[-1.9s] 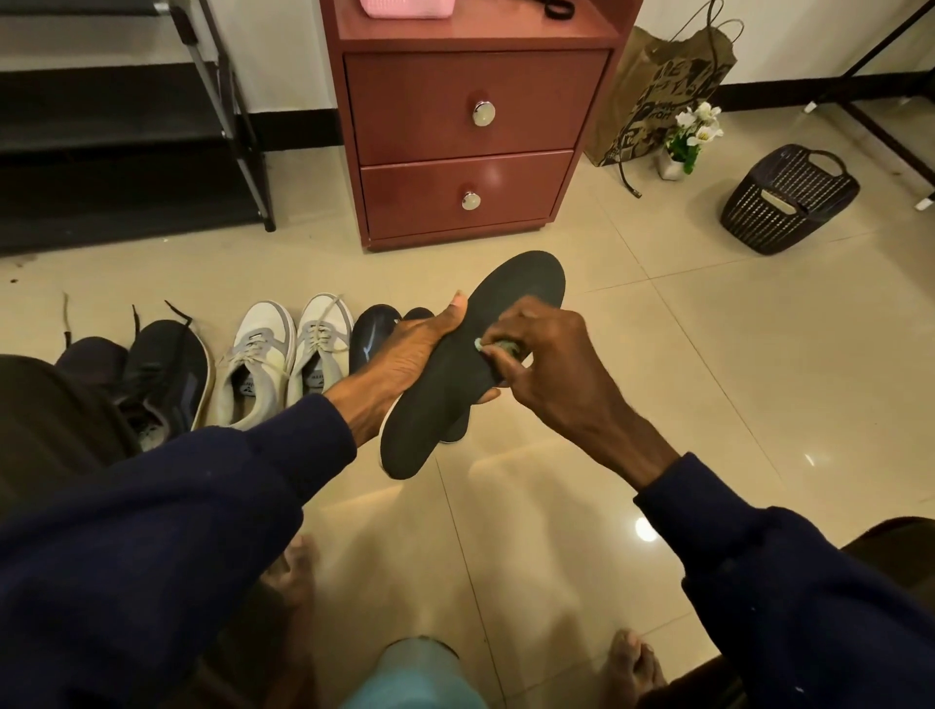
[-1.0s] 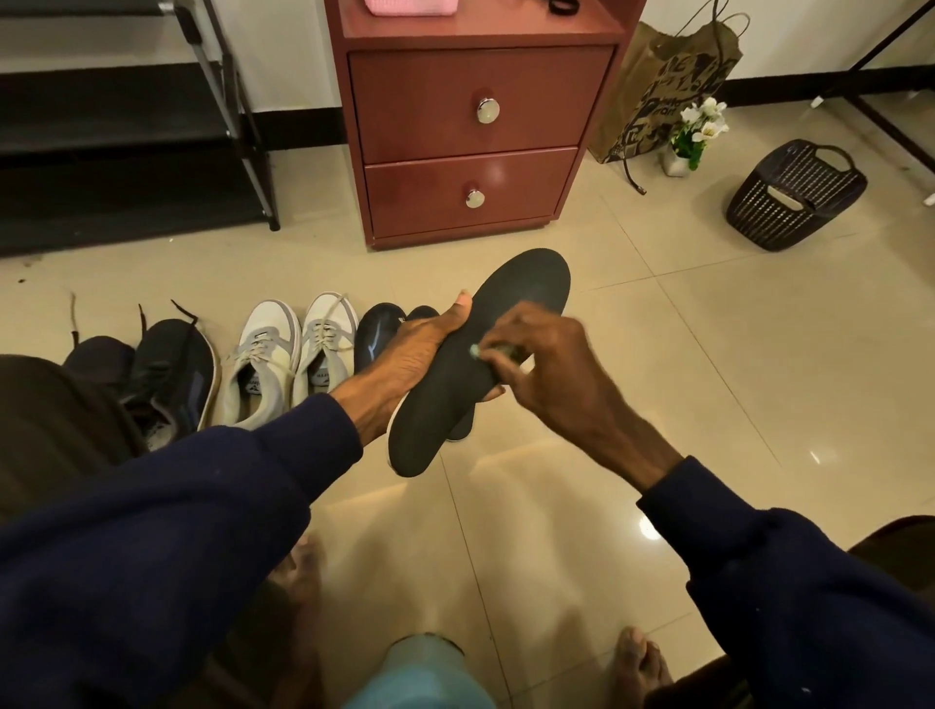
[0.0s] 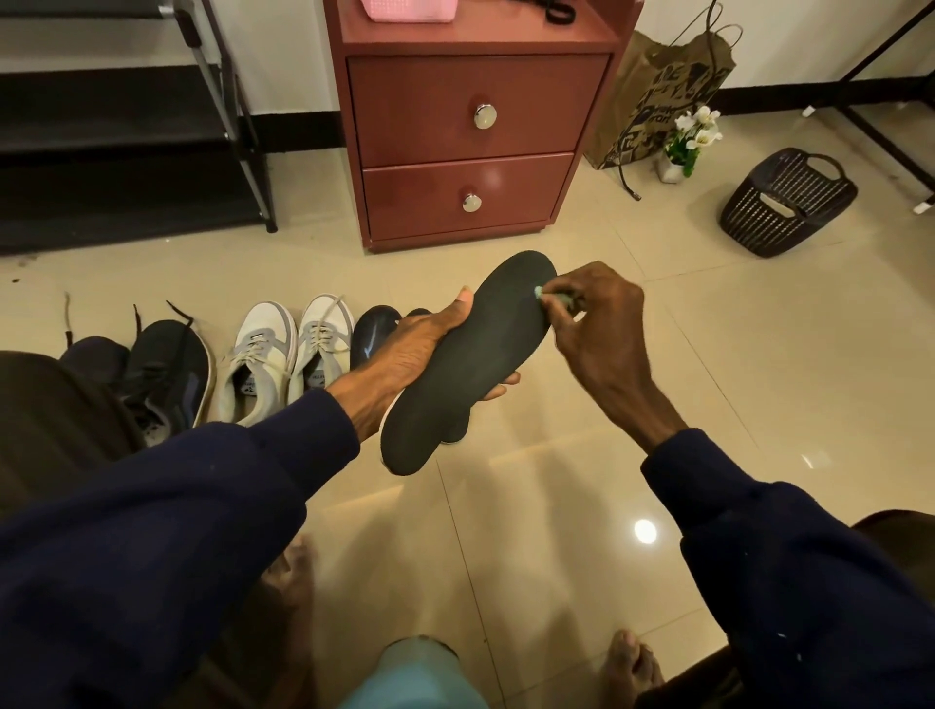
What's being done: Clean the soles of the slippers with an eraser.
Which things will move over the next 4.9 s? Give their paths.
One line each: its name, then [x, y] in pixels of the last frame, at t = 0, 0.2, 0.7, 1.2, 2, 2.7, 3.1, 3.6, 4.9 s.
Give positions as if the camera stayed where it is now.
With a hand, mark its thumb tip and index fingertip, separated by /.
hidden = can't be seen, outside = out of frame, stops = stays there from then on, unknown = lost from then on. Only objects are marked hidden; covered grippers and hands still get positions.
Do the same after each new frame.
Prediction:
black shoe insole: [467, 360] [469, 365] [467, 357] [461, 357] [466, 362] [469, 358] [471, 364] [476, 378] [462, 385]
small green eraser: [552, 297] [541, 297] [534, 302] [497, 355] [525, 321] [548, 304] [567, 298] [519, 317] [530, 309]
left hand: [472, 295]/[492, 336] [481, 298]/[497, 341] [477, 294]/[491, 334] [468, 289]/[478, 333] [473, 297]/[494, 338] [470, 292]/[494, 332] [480, 294]/[503, 338] [477, 313]/[509, 328] [477, 305]/[515, 341]
right hand: [532, 305]/[531, 298] [540, 293]/[536, 284] [533, 306]/[531, 290] [494, 365]/[490, 355] [516, 335]/[512, 324] [540, 311]/[541, 299] [558, 298]/[558, 287] [512, 323]/[510, 312] [522, 320]/[523, 305]

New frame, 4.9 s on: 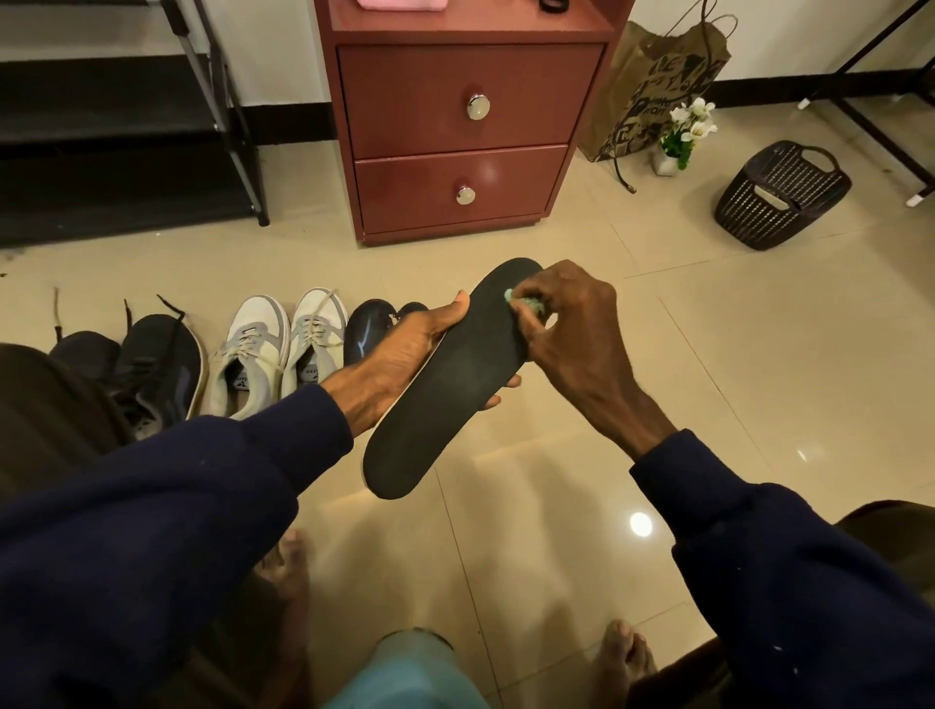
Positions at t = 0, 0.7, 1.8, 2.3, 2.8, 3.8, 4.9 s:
small green eraser: [523, 301] [531, 300] [494, 345] [525, 308] [537, 309] [502, 340] [532, 297]
right hand: [515, 311]/[516, 296] [526, 308]/[527, 296] [493, 352]/[488, 341] [523, 317]/[521, 306] [531, 319]/[528, 307] [499, 346]/[495, 337] [511, 305]/[513, 296]

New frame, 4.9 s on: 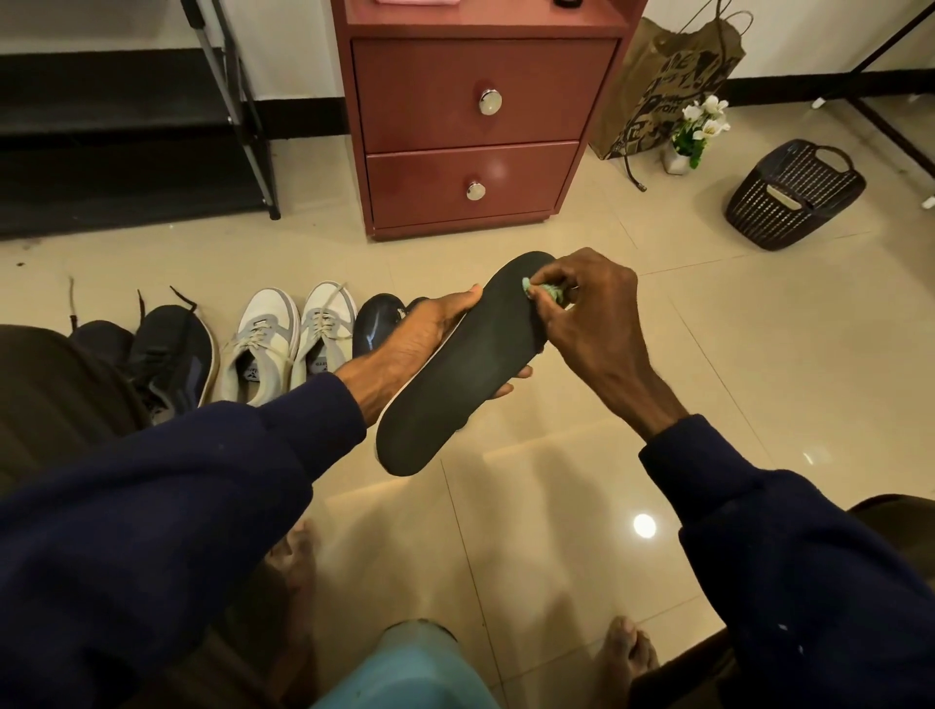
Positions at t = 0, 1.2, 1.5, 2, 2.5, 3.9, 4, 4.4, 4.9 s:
black shoe insole: [466, 363] [465, 355] [463, 364] [462, 353] [467, 335] [469, 361] [467, 354] [467, 361] [465, 352]
small green eraser: [542, 289] [506, 297] [478, 342] [490, 346] [501, 339] [493, 322] [523, 294] [504, 314] [519, 308]
left hand: [479, 291]/[511, 319] [473, 305]/[494, 317] [471, 300]/[502, 316] [472, 277]/[498, 315] [469, 270]/[490, 311] [481, 292]/[500, 325] [483, 292]/[505, 329] [483, 295]/[503, 331] [477, 290]/[501, 326]
right hand: [521, 298]/[523, 288] [510, 295]/[509, 280] [475, 347]/[470, 334] [494, 339]/[488, 329] [495, 347]/[490, 337] [489, 327]/[484, 315] [527, 290]/[523, 279] [512, 305]/[508, 296] [519, 310]/[513, 300]

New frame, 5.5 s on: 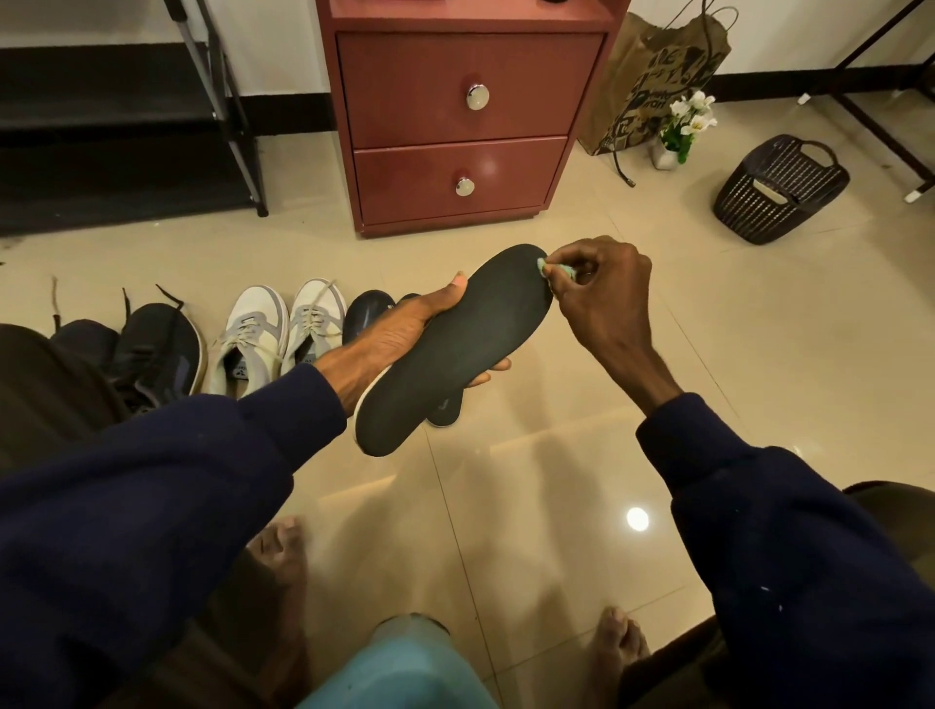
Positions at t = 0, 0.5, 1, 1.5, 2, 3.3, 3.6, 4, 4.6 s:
black shoe insole: [453, 348] [461, 356] [454, 359] [455, 354] [455, 354] [453, 352] [460, 344] [462, 342] [463, 319]
small green eraser: [557, 269] [562, 266] [530, 275] [513, 307] [515, 328] [482, 313] [531, 274] [523, 279] [461, 330]
left hand: [461, 284]/[491, 324] [470, 292]/[499, 331] [471, 295]/[498, 333] [469, 289]/[498, 327] [465, 286]/[499, 324] [470, 284]/[496, 318] [472, 276]/[504, 310] [472, 280]/[503, 308] [468, 276]/[493, 306]
right hand: [547, 264]/[548, 260] [545, 264]/[542, 258] [523, 277]/[518, 273] [507, 320]/[503, 313] [511, 332]/[506, 324] [471, 326]/[466, 314] [523, 275]/[524, 263] [517, 282]/[518, 269] [457, 336]/[454, 324]

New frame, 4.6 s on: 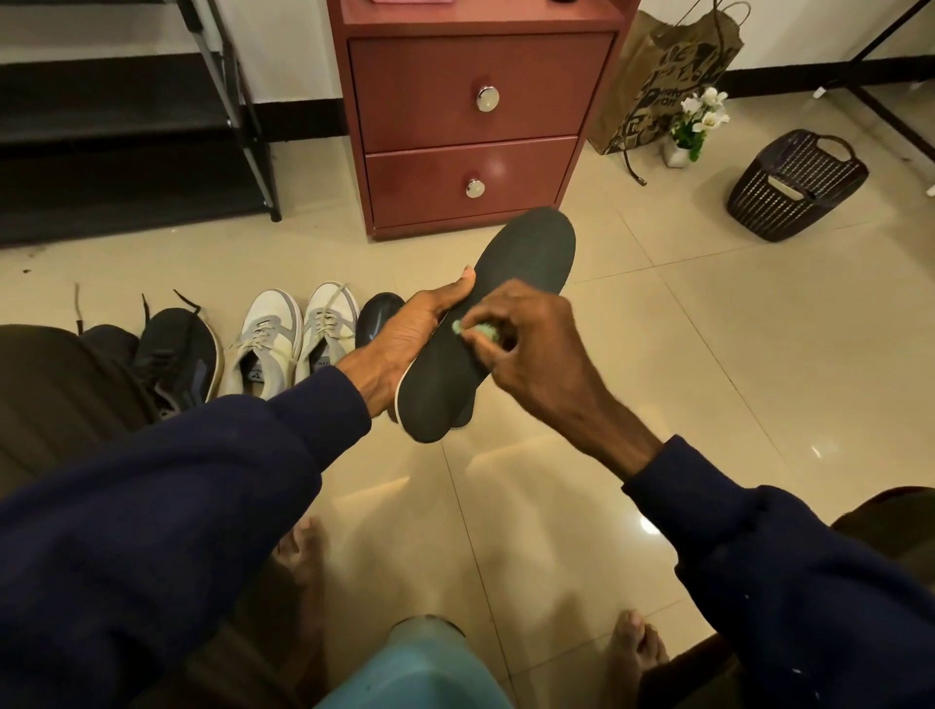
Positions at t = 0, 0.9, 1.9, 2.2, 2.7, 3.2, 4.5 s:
black shoe insole: [476, 319] [492, 293] [503, 269] [504, 271] [503, 271] [504, 280] [497, 302]
small green eraser: [475, 330] [453, 353] [484, 322] [467, 364] [503, 316] [522, 299] [517, 316]
left hand: [481, 276]/[506, 306] [470, 280]/[492, 295] [476, 279]/[500, 297] [471, 274]/[494, 293] [476, 276]/[498, 290] [481, 282]/[504, 287] [479, 306]/[506, 288]
right hand: [471, 336]/[467, 325] [448, 359]/[444, 344] [477, 325]/[474, 315] [459, 371]/[453, 361] [494, 321]/[492, 313] [513, 309]/[511, 303] [515, 332]/[509, 322]

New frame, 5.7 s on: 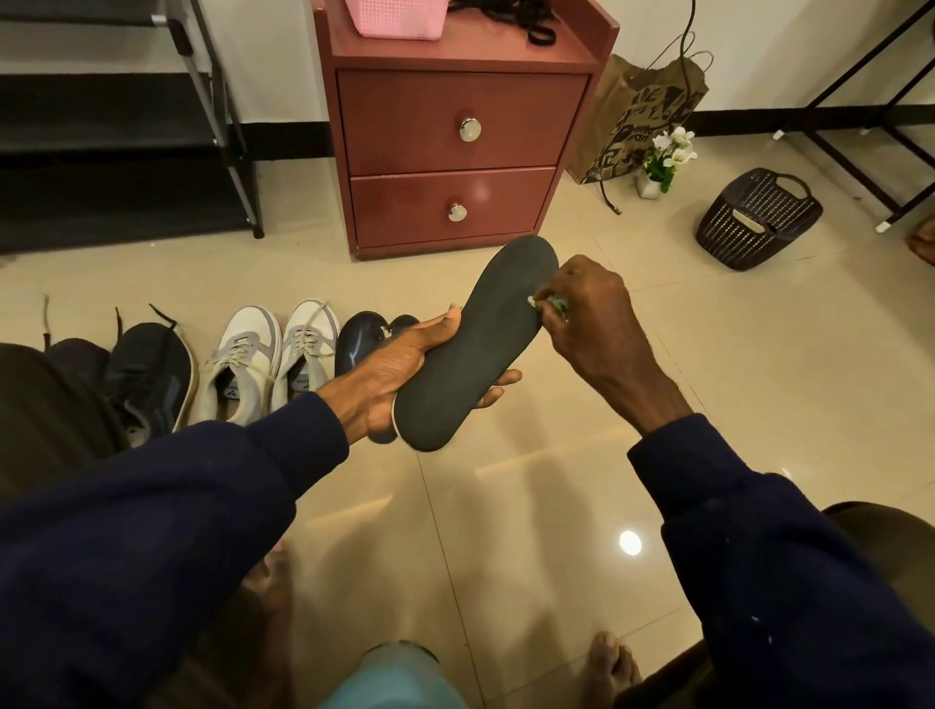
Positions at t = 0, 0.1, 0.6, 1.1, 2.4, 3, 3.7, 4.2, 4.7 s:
black shoe insole: [478, 341] [478, 343] [481, 356] [482, 361] [467, 304] [468, 315] [475, 352] [481, 353] [484, 365]
small green eraser: [548, 303] [527, 315] [582, 269] [565, 265] [459, 342] [436, 380] [546, 295] [575, 293] [564, 317]
left hand: [463, 315]/[496, 328] [461, 320]/[493, 318] [476, 327]/[503, 331] [480, 326]/[508, 340] [448, 292]/[475, 318] [449, 297]/[475, 327] [465, 324]/[493, 353] [468, 332]/[491, 355] [477, 369]/[480, 356]
right hand: [535, 312]/[532, 300] [520, 322]/[516, 311] [574, 265]/[570, 259] [556, 259]/[557, 249] [447, 355]/[443, 347] [443, 388]/[436, 378] [540, 296]/[535, 288] [569, 291]/[568, 284] [562, 302]/[567, 302]

